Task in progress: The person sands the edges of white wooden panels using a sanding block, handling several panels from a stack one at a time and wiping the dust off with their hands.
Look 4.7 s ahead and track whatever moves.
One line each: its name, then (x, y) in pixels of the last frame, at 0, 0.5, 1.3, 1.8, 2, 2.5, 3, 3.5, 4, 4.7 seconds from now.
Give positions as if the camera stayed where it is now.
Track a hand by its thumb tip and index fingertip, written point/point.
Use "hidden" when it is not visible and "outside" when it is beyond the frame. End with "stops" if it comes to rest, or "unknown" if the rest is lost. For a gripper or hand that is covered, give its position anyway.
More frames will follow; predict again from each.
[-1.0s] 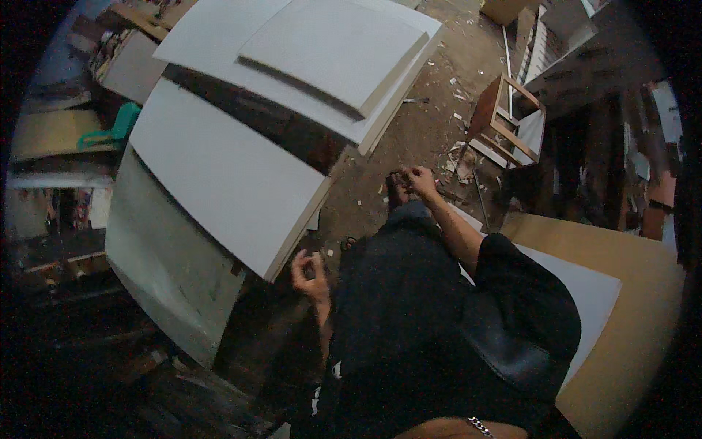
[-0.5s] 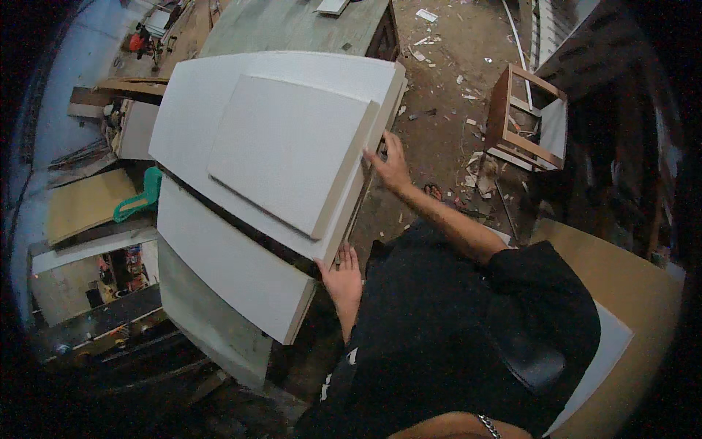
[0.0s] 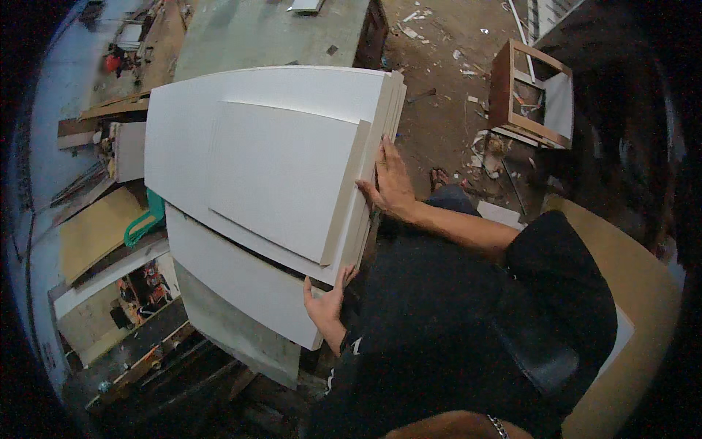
white rectangular sanding block: (306, 4) (306, 4) (306, 4) (306, 4) outside outside (495, 94) (429, 285) (374, 298) (367, 313)
stack of large white wooden panels: (274, 167) (277, 164) (267, 165) (307, 223) stops
left hand: (305, 278)/(344, 268) (301, 278)/(342, 266) (348, 259)/(333, 267) (363, 271)/(355, 280) (357, 278)/(348, 286) (332, 270)/(325, 282) (333, 283)/(325, 284) (325, 290)/(316, 281) (329, 244)/(339, 232) (345, 260)/(353, 249)
right hand: (361, 182)/(384, 144) (352, 182)/(376, 145) (387, 110)/(385, 70) (349, 10)/outside outside outside (498, 71)/(496, 67) (427, 264)/(450, 235) (359, 274)/(388, 244) (365, 285)/(389, 265)

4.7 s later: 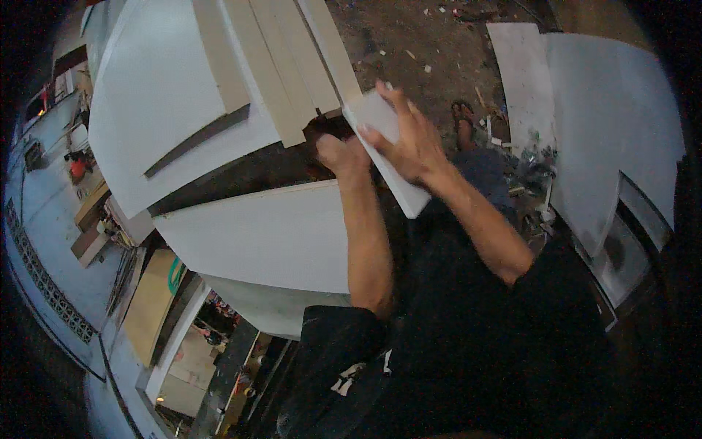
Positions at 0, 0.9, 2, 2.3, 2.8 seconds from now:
white rectangular sanding block: (385, 150) (391, 165) (481, 158) (439, 143) (388, 145)
left hand: (325, 116)/(328, 98) (310, 120)/(316, 103) (368, 121)/(367, 117) (344, 118)/(346, 105) (333, 120)/(343, 106)
right hand: (362, 120)/(383, 79) (360, 140)/(381, 106) (479, 132)/(485, 112) (423, 123)/(433, 82) (358, 110)/(381, 67)

